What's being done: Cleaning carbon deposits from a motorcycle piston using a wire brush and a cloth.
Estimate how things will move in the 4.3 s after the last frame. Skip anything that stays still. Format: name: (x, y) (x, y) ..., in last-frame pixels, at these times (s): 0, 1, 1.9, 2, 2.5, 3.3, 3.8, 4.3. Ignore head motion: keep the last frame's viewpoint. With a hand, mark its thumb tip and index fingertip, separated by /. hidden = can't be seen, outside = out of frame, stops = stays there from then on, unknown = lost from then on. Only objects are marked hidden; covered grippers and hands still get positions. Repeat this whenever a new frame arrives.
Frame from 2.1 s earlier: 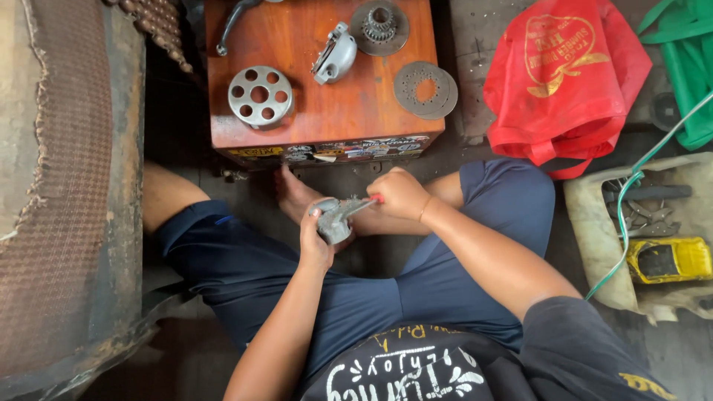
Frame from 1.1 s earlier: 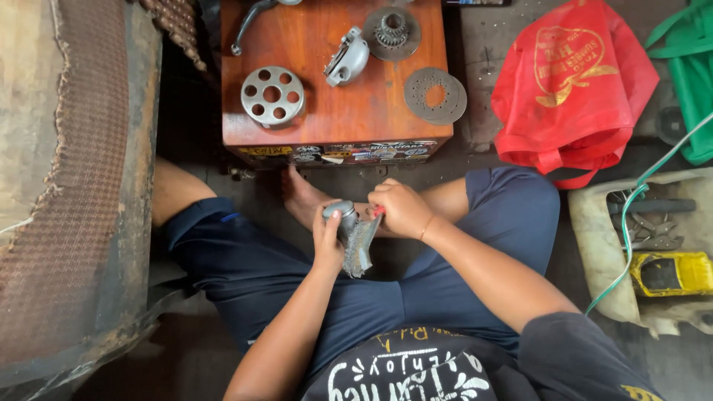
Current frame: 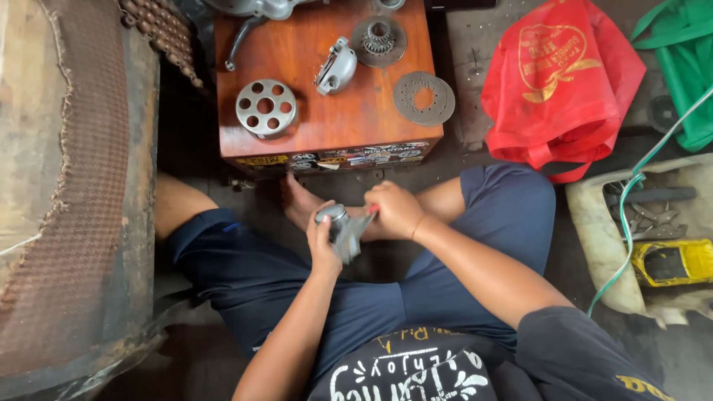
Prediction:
wire brush with red handle: (356, 228) (368, 225) (381, 205) (380, 205) (372, 212) (364, 211) (356, 218) (350, 237)
left hand: (327, 216)/(332, 202) (345, 217)/(330, 199) (350, 218)/(324, 198) (349, 217)/(323, 198) (345, 212)/(321, 201) (312, 208)/(327, 195) (320, 213)/(326, 196) (308, 213)/(329, 195)
right hand: (369, 216)/(378, 213) (365, 214)/(376, 208) (380, 211)/(378, 200) (380, 211)/(378, 201) (373, 208)/(379, 203) (374, 207)/(380, 202) (371, 210)/(379, 206) (354, 232)/(368, 215)

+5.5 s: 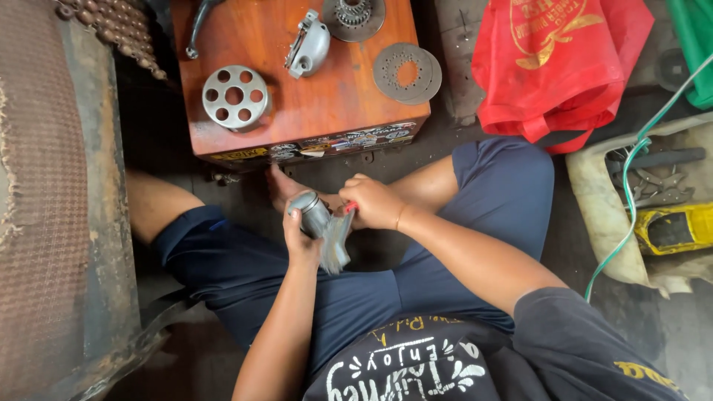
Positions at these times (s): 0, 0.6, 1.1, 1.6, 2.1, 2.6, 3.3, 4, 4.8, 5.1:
wire brush with red handle: (339, 233) (340, 229) (339, 241) (342, 220) (343, 219) (342, 236) (368, 197) (365, 198) stops
left hand: (297, 202)/(313, 201) (297, 208)/(309, 205) (302, 208)/(312, 199) (306, 210)/(311, 199) (300, 209)/(311, 202) (309, 208)/(304, 193) (341, 210)/(305, 188) (340, 209)/(303, 189) (342, 210)/(302, 188) (336, 209)/(303, 191)

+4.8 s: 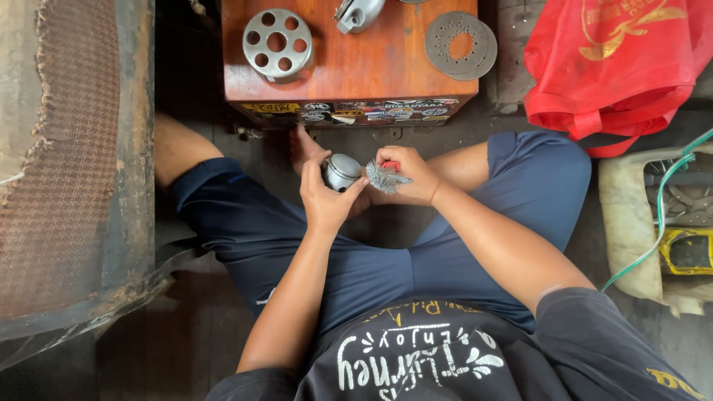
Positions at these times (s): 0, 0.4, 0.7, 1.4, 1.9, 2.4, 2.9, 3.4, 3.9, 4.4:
silver metal piston: (342, 173) (342, 174) (340, 173) (341, 173) (344, 173) (335, 178) (336, 179) (363, 152) (369, 133) (355, 135)
wire brush with red handle: (385, 175) (387, 173) (387, 172) (387, 174) (392, 172) (381, 193) (365, 204) (393, 179) (400, 191) (388, 188)
left hand: (366, 180)/(329, 151) (359, 178)/(328, 155) (358, 177)/(331, 158) (361, 178)/(333, 155) (363, 180)/(333, 155) (333, 166)/(331, 160) (328, 167)/(336, 167) (350, 143)/(366, 133) (352, 126)/(372, 119) (339, 128)/(359, 122)
right hand: (374, 184)/(382, 173) (375, 182)/(384, 170) (376, 183)/(384, 171) (375, 182)/(383, 172) (377, 180)/(387, 168) (373, 184)/(381, 175) (364, 191)/(379, 177) (396, 137)/(415, 143) (395, 157)/(408, 153) (394, 163)/(404, 154)

